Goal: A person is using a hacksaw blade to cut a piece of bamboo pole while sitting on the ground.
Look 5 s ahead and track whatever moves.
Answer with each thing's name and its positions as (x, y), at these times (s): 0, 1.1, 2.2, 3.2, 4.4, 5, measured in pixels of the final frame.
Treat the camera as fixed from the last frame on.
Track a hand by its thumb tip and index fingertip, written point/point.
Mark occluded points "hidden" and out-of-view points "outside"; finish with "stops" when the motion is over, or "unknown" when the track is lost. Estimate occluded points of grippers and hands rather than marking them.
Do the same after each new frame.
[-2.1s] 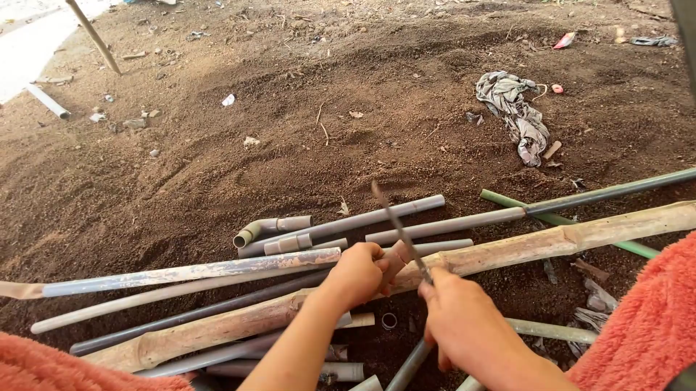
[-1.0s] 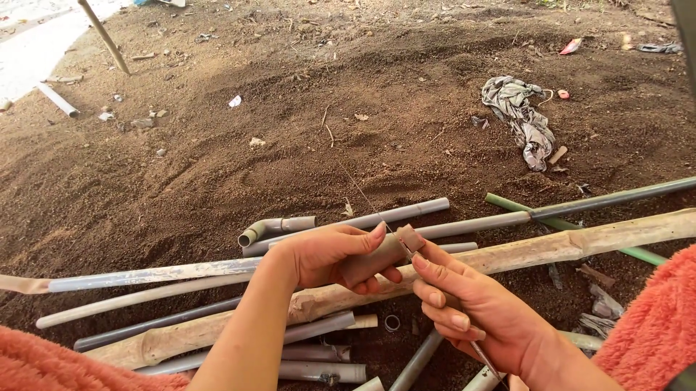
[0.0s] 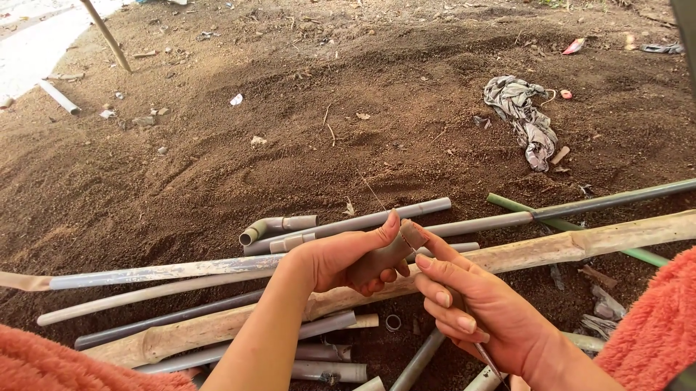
hacksaw blade: (425, 264) (420, 259) (420, 265) (416, 267) (407, 273) (414, 268)
short gray-brown pipe piece: (383, 256) (383, 256) (385, 266) (387, 263) (392, 270) (373, 261)
left hand: (395, 209)/(406, 261) (395, 209)/(405, 261) (395, 208)/(412, 265) (398, 225)/(412, 260) (402, 242)/(408, 271) (364, 208)/(395, 255)
right hand: (428, 261)/(400, 230) (428, 259)/(399, 225) (415, 276)/(400, 236) (408, 278)/(424, 233) (407, 282)/(407, 281) (419, 263)/(392, 243)

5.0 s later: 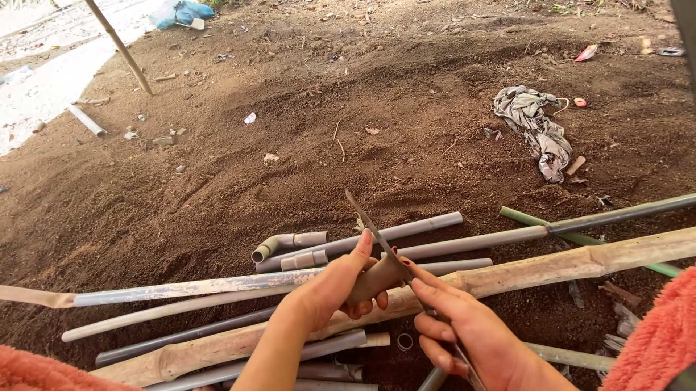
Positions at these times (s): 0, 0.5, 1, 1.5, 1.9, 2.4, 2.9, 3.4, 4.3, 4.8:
hacksaw blade: (416, 287) (412, 288) (409, 293) (408, 288) (409, 287) (407, 284) (406, 290) (411, 296) (423, 290) (431, 294)
short gray-brown pipe piece: (374, 280) (368, 280) (368, 284) (371, 283) (369, 284) (362, 274) (363, 280) (375, 282) (387, 273) (398, 279)
left hand: (363, 227)/(398, 273) (374, 261)/(382, 294) (376, 266)/(388, 290) (377, 268)/(390, 290) (374, 267)/(390, 287) (367, 252)/(381, 273) (369, 261)/(382, 282) (382, 268)/(390, 284) (386, 270)/(392, 281) (404, 282)/(399, 291)
right hand: (421, 282)/(394, 261) (417, 286)/(389, 281) (413, 298)/(392, 262) (409, 287)/(393, 259) (419, 276)/(384, 268) (413, 285)/(382, 254) (408, 293)/(387, 252) (411, 292)/(399, 252) (422, 278)/(406, 247) (434, 274)/(424, 264)

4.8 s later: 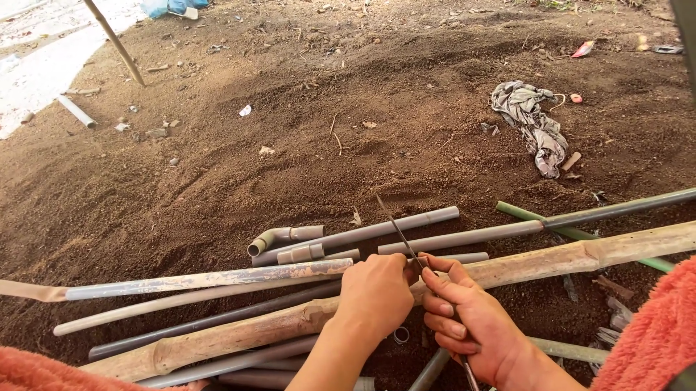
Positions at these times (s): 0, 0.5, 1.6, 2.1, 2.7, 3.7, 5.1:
hacksaw blade: (432, 290) (434, 297) (418, 290) (413, 294) (425, 288) (463, 275) (473, 290)
short gray-brown pipe piece: (398, 276) (403, 283) (372, 268) (367, 259) (394, 266) (421, 275) (422, 285)
left hand: (404, 279)/(399, 287) (413, 287)/(408, 286) (363, 246)/(360, 266) (358, 243)/(356, 264) (393, 256)/(387, 277) (403, 258)/(395, 277) (445, 285)/(427, 292)
right hand: (434, 271)/(425, 261) (437, 279)/(431, 271) (417, 278)/(391, 255) (410, 283)/(390, 254) (422, 273)/(407, 251) (430, 271)/(436, 281) (454, 260)/(454, 281)

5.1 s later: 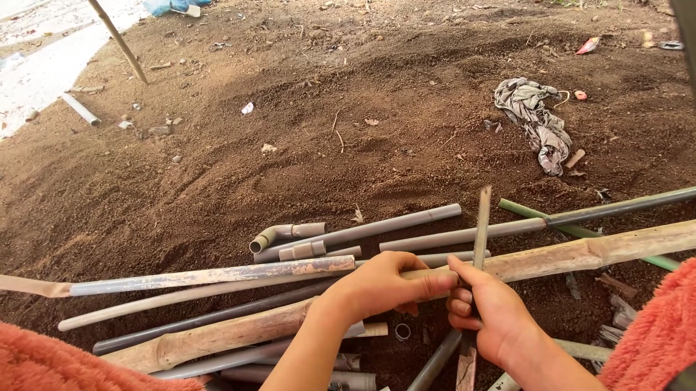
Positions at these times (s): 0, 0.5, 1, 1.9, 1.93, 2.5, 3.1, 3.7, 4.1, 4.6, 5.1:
hacksaw blade: (475, 288) (439, 277) (423, 289) (419, 290) (418, 292) (404, 298) (418, 289) (434, 294) (443, 297) (453, 287) (432, 298)
short gray-brown pipe piece: (424, 282) (376, 263) (365, 261) (370, 263) (369, 265) (368, 283) (384, 267) (400, 263) (405, 271) (405, 258) (391, 266)
left hand: (447, 283)/(429, 290) (383, 251)/(388, 264) (375, 249)/(381, 260) (378, 260)/(384, 263) (378, 263)/(384, 264) (379, 290)/(381, 294) (393, 268)/(396, 281) (405, 274)/(409, 268) (409, 278)/(412, 279) (403, 269)/(422, 266) (384, 279)/(406, 279)
right hand: (456, 258)/(457, 278) (441, 248)/(419, 259) (419, 262)/(389, 245) (416, 275)/(391, 248) (416, 277)/(392, 249) (404, 286)/(384, 249) (417, 274)/(402, 238) (430, 265)/(415, 239) (441, 264)/(430, 247) (452, 257)/(423, 236) (418, 272)/(401, 248)

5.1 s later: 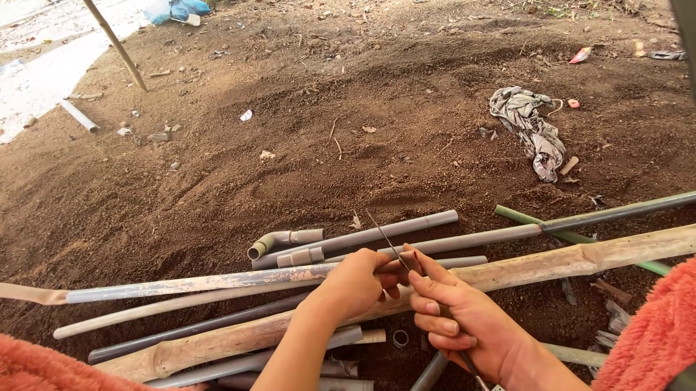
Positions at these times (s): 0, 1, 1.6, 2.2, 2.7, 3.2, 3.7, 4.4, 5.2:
hacksaw blade: (431, 300) (444, 302) (449, 294) (438, 287) (443, 300) (443, 294) (460, 286) (420, 292) (442, 283)
short gray-brown pipe piece: (390, 268) (408, 277) (404, 265) (394, 256) (403, 261) (406, 271) (417, 259) (386, 269) (413, 264)
left hand: (383, 281)/(405, 281) (415, 280)/(414, 284) (402, 282)/(429, 270) (389, 265)/(410, 267) (403, 278)/(416, 265) (407, 285)/(413, 281) (423, 267)/(432, 264) (381, 251)/(392, 280) (400, 239)/(415, 272)
right hand: (417, 274)/(400, 250) (436, 268)/(428, 254) (445, 256)/(417, 246) (426, 263)/(407, 241) (432, 263)/(419, 240) (436, 262)/(423, 244) (459, 248)/(443, 224) (412, 277)/(401, 253) (435, 267)/(422, 239)

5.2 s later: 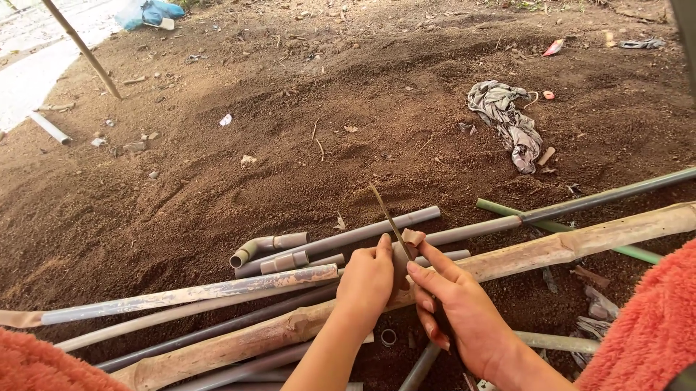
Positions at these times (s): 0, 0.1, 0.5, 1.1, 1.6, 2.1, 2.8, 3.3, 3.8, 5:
hacksaw blade: (425, 282) (421, 282) (411, 284) (416, 284) (424, 280) (423, 283) (455, 296) (467, 287) (461, 281) (409, 291)
short gray-brown pipe piece: (397, 264) (390, 258) (365, 250) (377, 262) (392, 267) (396, 269) (394, 271) (417, 270) (413, 267) (381, 265)
left hand: (383, 240)/(400, 272) (375, 236)/(381, 266) (355, 227)/(356, 254) (375, 245)/(381, 278) (384, 246)/(384, 278) (383, 249)/(381, 273) (382, 248)/(382, 273) (419, 293)/(423, 259) (416, 262)/(413, 273) (373, 249)/(390, 272)
right hand: (417, 267)/(404, 239) (413, 267)/(403, 242) (406, 264)/(385, 251) (412, 267)/(397, 241) (424, 263)/(409, 257) (422, 267)/(405, 260) (450, 237)/(424, 278) (450, 253)/(449, 278) (439, 255)/(440, 277) (396, 280)/(405, 241)

